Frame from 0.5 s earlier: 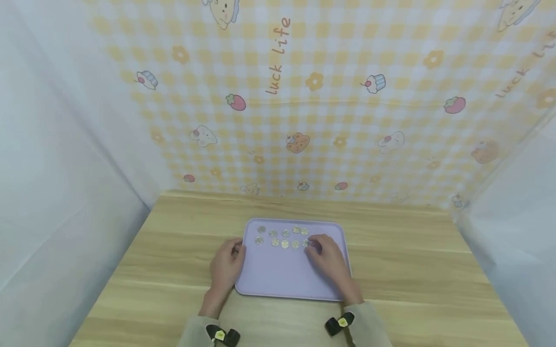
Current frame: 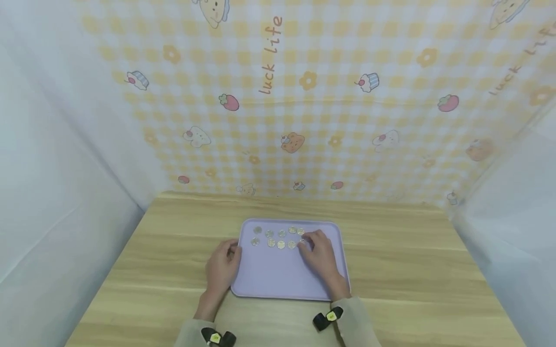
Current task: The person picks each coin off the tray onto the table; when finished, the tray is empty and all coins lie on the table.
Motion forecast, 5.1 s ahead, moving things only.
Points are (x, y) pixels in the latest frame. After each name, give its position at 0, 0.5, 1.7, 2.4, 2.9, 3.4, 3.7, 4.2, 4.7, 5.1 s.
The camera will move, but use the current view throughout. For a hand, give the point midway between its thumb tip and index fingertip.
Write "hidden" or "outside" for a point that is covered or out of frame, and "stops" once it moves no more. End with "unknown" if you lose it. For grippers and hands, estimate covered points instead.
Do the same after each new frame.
silver coin: (302, 242) (303, 242) (302, 244) (301, 243) (301, 243) (321, 233) (334, 229) (348, 232) (352, 232) hidden
right hand: (298, 242) (299, 243) (296, 246) (297, 245) (298, 243) (320, 235) (333, 231) (346, 232) stops

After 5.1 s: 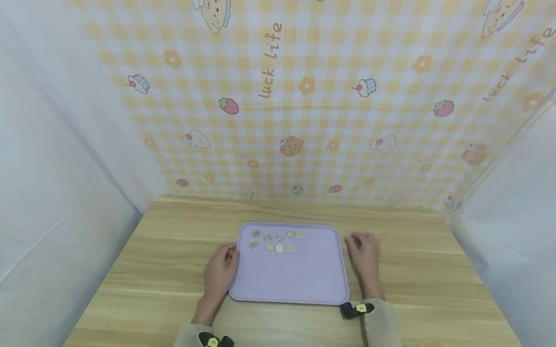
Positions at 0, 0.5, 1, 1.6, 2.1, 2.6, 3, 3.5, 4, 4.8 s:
right hand: (348, 237) (348, 237) (348, 237) (350, 237) (341, 234) (326, 235) (314, 238) (303, 243) (301, 243) (299, 248)

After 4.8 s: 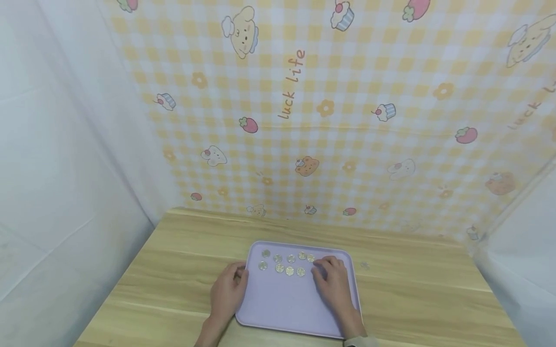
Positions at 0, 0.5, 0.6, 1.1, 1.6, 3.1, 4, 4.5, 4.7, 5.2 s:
silver coin: (310, 258) (310, 258) (310, 257) (313, 262) (313, 266) stops

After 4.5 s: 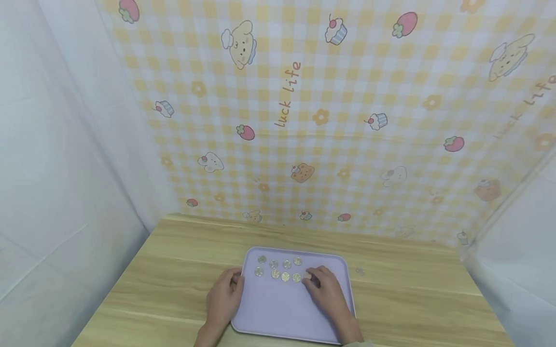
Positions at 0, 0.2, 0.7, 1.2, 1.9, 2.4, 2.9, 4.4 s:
silver coin: (307, 276) (307, 276) (307, 274) (309, 272) (320, 268) (331, 263) (341, 263) (375, 268)
right hand: (301, 279) (301, 280) (303, 276) (305, 274) (315, 270) (329, 266) (339, 265) (378, 269)

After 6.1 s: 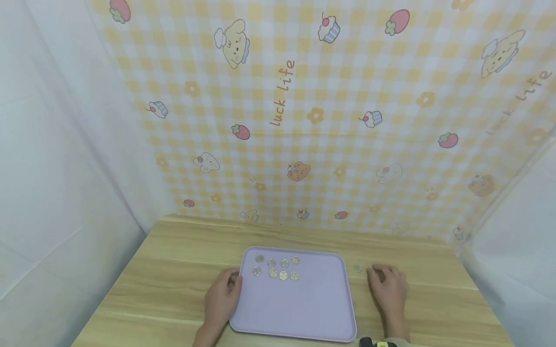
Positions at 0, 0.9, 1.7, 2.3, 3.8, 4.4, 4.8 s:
right hand: (371, 270) (374, 268) (375, 265) (371, 265) (338, 266) (332, 266) (326, 266)

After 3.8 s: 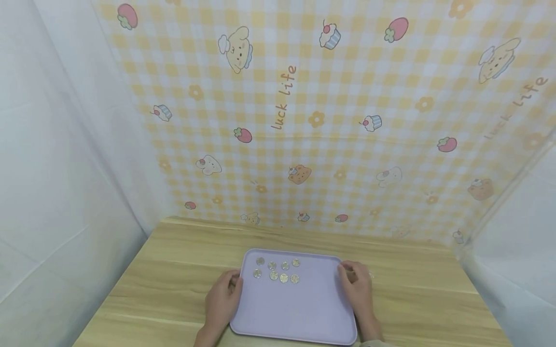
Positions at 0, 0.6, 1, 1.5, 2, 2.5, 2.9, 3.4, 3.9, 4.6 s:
right hand: (339, 268) (332, 269) (327, 268) (308, 272) (292, 276) (290, 280) stops

